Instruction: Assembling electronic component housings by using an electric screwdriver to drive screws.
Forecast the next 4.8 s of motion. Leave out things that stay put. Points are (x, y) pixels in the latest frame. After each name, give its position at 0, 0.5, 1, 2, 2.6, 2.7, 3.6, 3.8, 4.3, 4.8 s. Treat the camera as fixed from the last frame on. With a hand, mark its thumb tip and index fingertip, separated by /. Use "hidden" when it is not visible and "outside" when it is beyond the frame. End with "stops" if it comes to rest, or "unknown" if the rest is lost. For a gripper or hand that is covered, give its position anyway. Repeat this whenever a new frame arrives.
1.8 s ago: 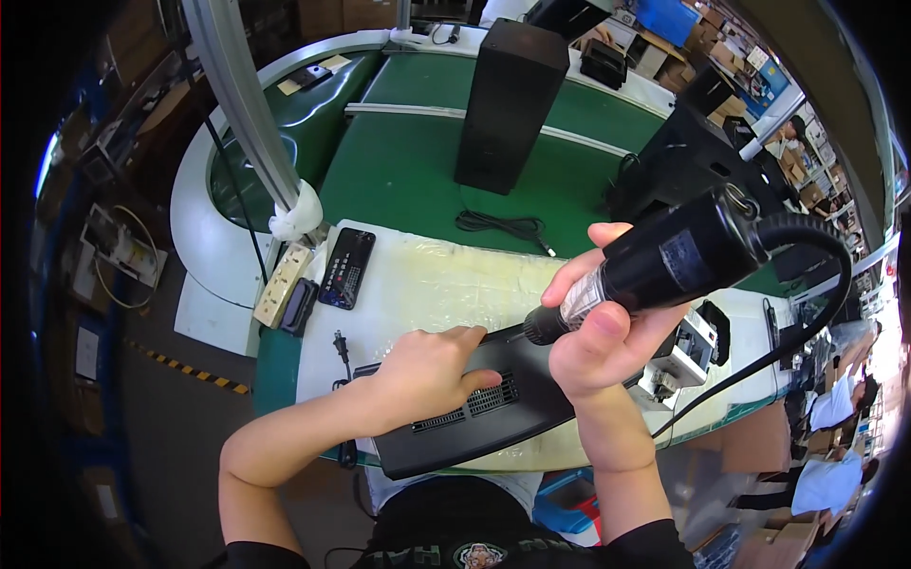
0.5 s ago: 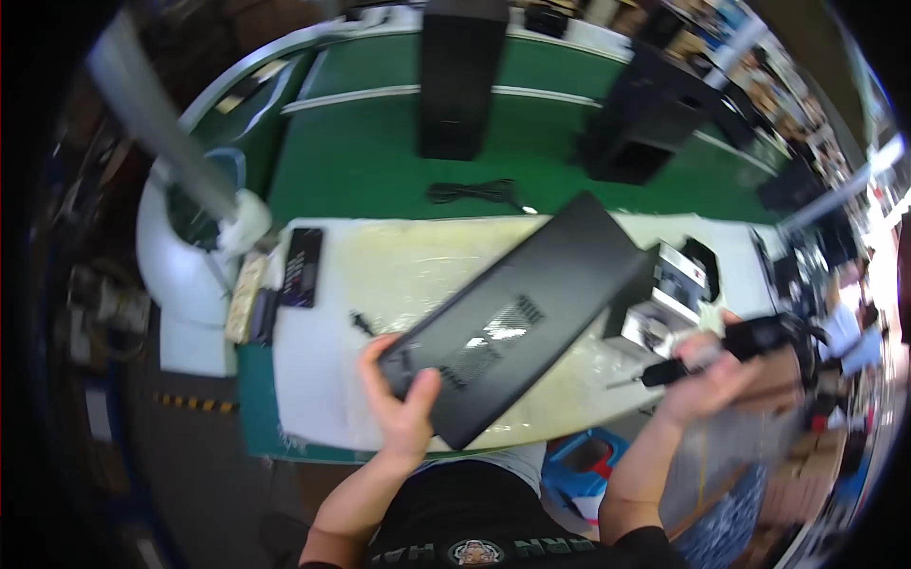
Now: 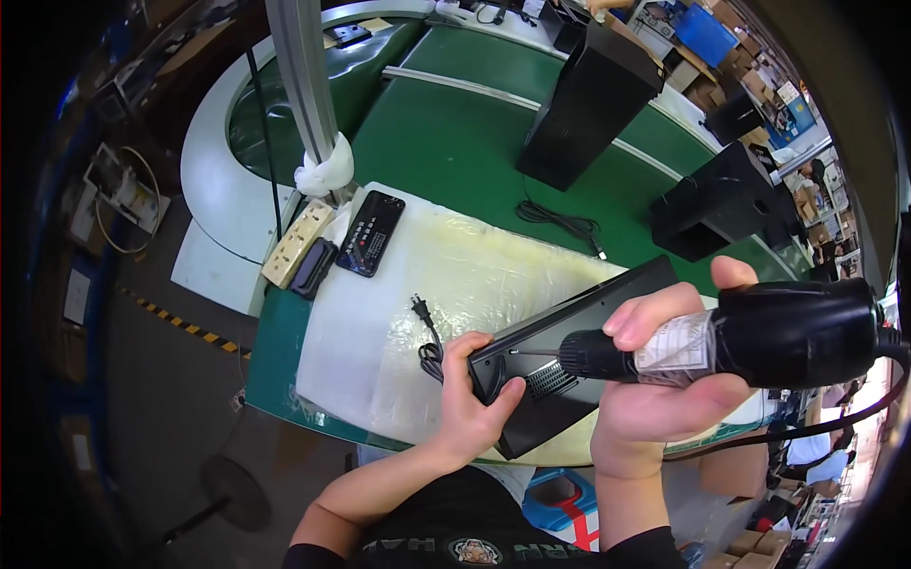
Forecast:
black corded electric screwdriver: (719, 343) (673, 323) (776, 379) (737, 390) (661, 326) (640, 315) (750, 380) (724, 349) (731, 360) (740, 375)
black vented housing with power cord: (569, 358) (565, 364) (551, 336) (570, 352) (564, 367) (545, 376) (486, 226) (526, 128) (562, 120) (634, 154)
black vented housing with power cord: (588, 107) (588, 107) (588, 107) (588, 107) (588, 107) (588, 107) (588, 107) (588, 107) (588, 107) (612, 95)
left hand: (518, 383)/(485, 339) (518, 383)/(486, 339) (497, 375)/(464, 331) (520, 383)/(490, 340) (519, 383)/(490, 336) (497, 391)/(480, 335) (452, 285)/(464, 271) (490, 98)/(500, 117) (535, 50)/(514, 58) (637, 33)/(620, 28)
right hand: (754, 390)/(719, 251) (662, 380)/(636, 250) (764, 405)/(772, 318) (780, 459)/(752, 293) (595, 424)/(610, 263) (578, 399)/(587, 251) (772, 390)/(770, 354) (745, 359)/(738, 328) (745, 375)/(741, 346) (749, 393)/(746, 355)

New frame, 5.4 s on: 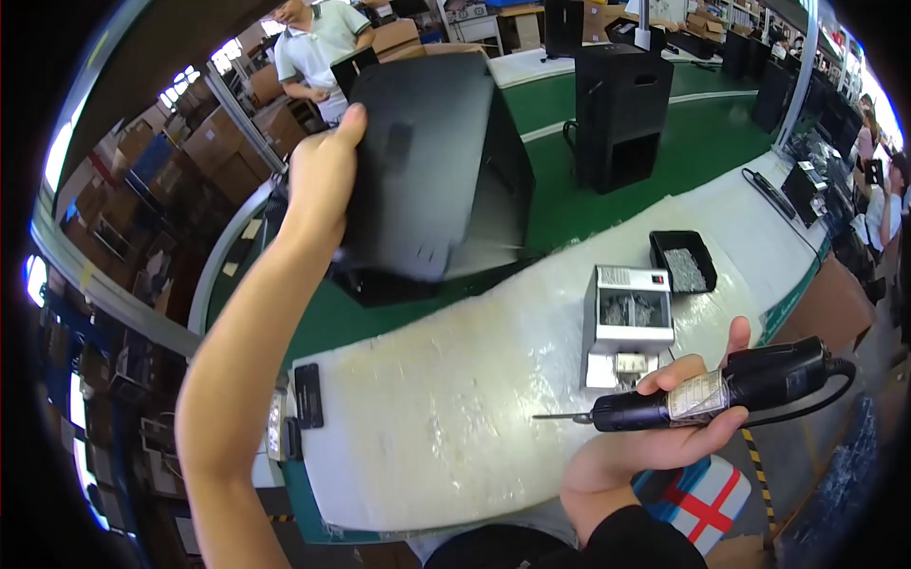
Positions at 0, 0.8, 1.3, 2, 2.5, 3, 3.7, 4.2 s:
black corded electric screwdriver: (715, 391) (695, 376) (396, 353) (385, 318) (387, 296) (534, 313) (651, 409) (223, 425)
black vented housing with power cord: (434, 171) (433, 448) (436, 452) (435, 456) (430, 452) (424, 450) (430, 448) (430, 457)
left hand: (354, 119)/(363, 147) (320, 447)/(343, 452) (360, 453)/(352, 417) (381, 472)/(365, 417) (437, 412)/(438, 359) (413, 426)/(399, 372) (356, 460)/(344, 426) (359, 459)/(347, 426)
right hand: (748, 404)/(738, 324) (684, 383)/(736, 352) (354, 404)/(453, 239) (359, 361)/(417, 260) (358, 349)/(408, 251) (512, 351)/(580, 233) (669, 427)/(678, 346) (218, 466)/(224, 361)

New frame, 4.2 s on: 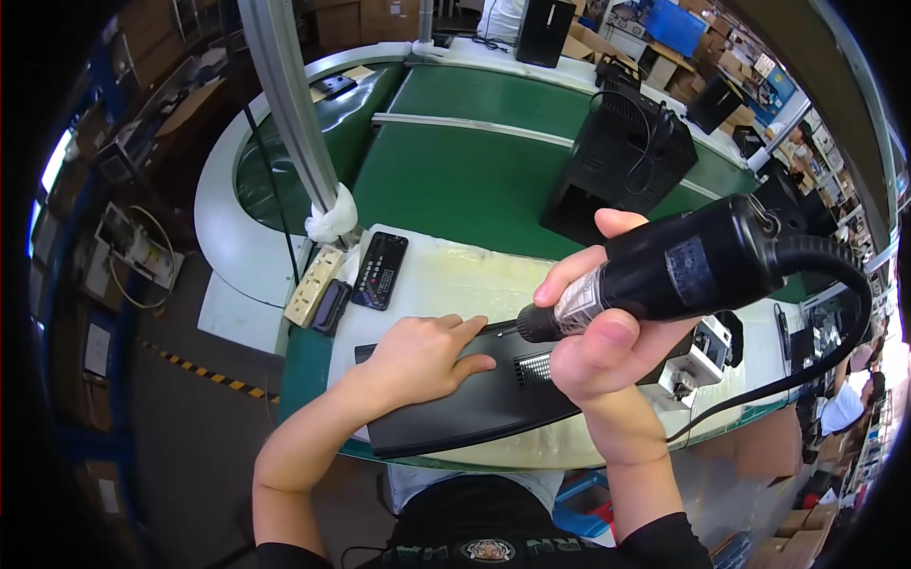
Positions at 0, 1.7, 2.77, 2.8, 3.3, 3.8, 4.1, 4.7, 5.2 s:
black corded electric screwdriver: (648, 277) (752, 391) hidden hidden (890, 342) (747, 379) (763, 409) (729, 272) (685, 269)
black vented housing with power cord: (491, 387) (496, 374) (669, 396) (668, 398) (654, 388) (564, 323) (555, 361) (547, 378) (542, 380)
left hand: (488, 365)/(479, 323) (353, 210)/(371, 243) (720, 361)/(718, 313) (720, 361)/(718, 312) (682, 329)/(657, 278) (471, 237)/(481, 239) (605, 280)/(582, 294) (543, 375)/(522, 327) (547, 380)/(524, 326)
right hand: (631, 332)/(673, 213) (747, 391)/(776, 393) unknown

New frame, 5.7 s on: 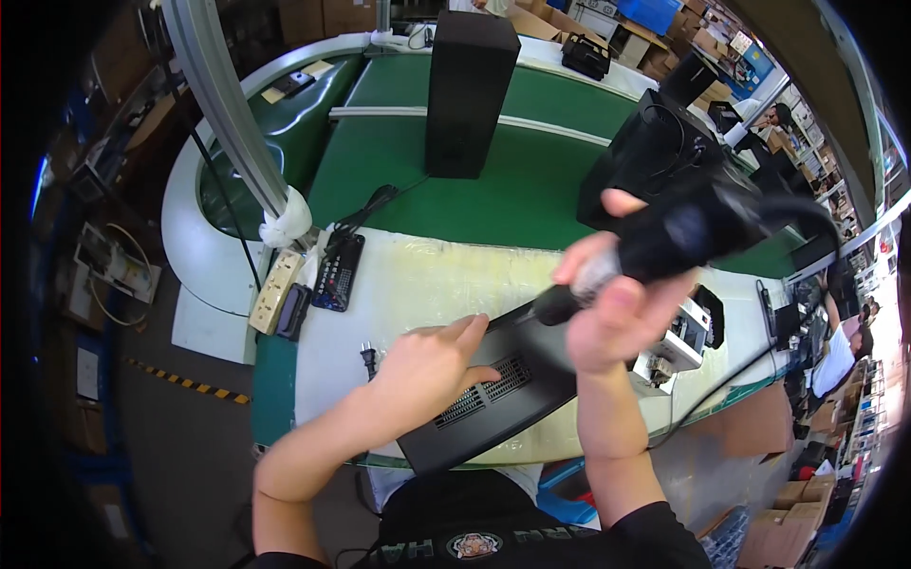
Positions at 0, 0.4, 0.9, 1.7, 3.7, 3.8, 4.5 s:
black corded electric screwdriver: (648, 248) (749, 397) (726, 385) (554, 323) (692, 406) (662, 401) (499, 362)
black vented housing with power cord: (498, 384) (514, 360) (547, 355) (510, 361) (536, 357) (532, 357) (510, 390)
left hand: (495, 377)/(477, 318) (414, 412)/(368, 342) (465, 394)/(425, 348) (479, 389)/(443, 349) (472, 391)/(436, 353) (474, 391)/(439, 353) (472, 404)/(444, 353)
right hand: (643, 294)/(669, 200) (755, 392)/(780, 402) (737, 385)/(755, 371) (528, 383)/(556, 240) (737, 484)/(714, 300) (700, 485)/(682, 287) (457, 439)/(450, 280)

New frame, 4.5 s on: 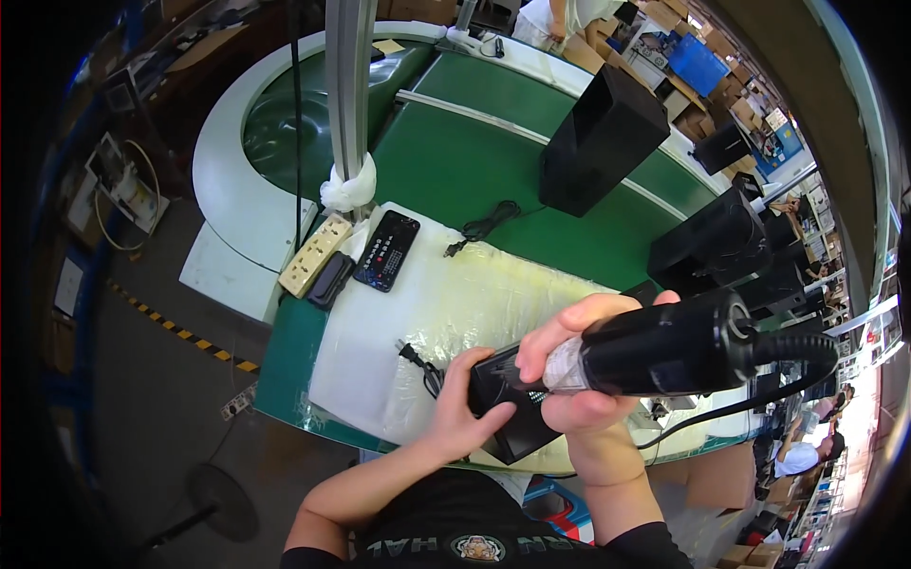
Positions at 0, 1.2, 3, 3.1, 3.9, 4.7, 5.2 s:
black corded electric screwdriver: (633, 353) (740, 434) (738, 425) (738, 426) (774, 383) (711, 240) (778, 352)
black vented housing with power cord: (548, 395) (692, 233) (710, 247) stops
black vented housing with power cord: (601, 139) (601, 139) (539, 287) (533, 297) (513, 384) stops
left hand: (505, 405)/(485, 353) (690, 245)/(694, 265) (466, 321)/(433, 264) (456, 348)/(432, 282) (394, 358)/(410, 345) (509, 398)/(514, 331) (490, 392)/(493, 329)
right hand: (600, 412)/(585, 286) (755, 448)/(765, 422) (749, 425)/(759, 426) (745, 423)/(757, 427) (788, 395)/(791, 355) (698, 247)/(725, 225) (767, 347)/(791, 342)

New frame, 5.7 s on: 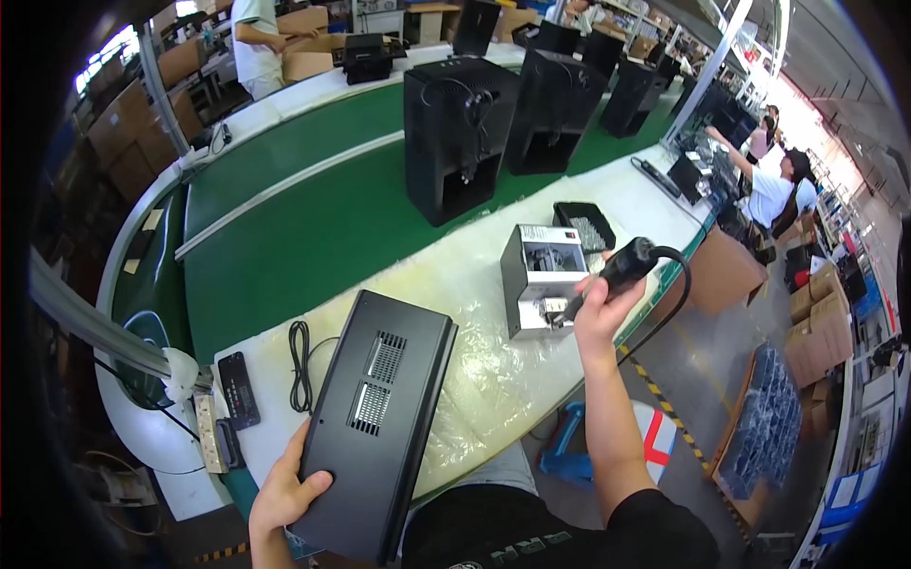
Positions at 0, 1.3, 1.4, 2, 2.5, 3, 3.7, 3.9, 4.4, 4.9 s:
black corded electric screwdriver: (609, 280) (271, 377) (273, 379) (286, 321) (215, 353) (649, 325) (629, 272) (681, 133) outside outside
black vented housing with power cord: (373, 424) (365, 445) (365, 445) (392, 436) (378, 397) (377, 433) (353, 324) (349, 325) (370, 319) (367, 321)
left hand: (333, 477)/(309, 419) (350, 469)/(323, 412) (349, 469)/(323, 412) (352, 465)/(328, 414) (322, 456)/(319, 418) (151, 385)/(174, 365) (338, 265)/(315, 213) (336, 267)/(315, 218) (352, 263)/(327, 220) (350, 264)/(322, 220)
right hand: (597, 280)/(634, 255) (255, 446)/(275, 295) (261, 451)/(278, 299) (254, 403)/(256, 315) (228, 410)/(220, 302) (650, 324)/(679, 294) (626, 274)/(651, 236) (733, 121)/(687, 67) outside outside

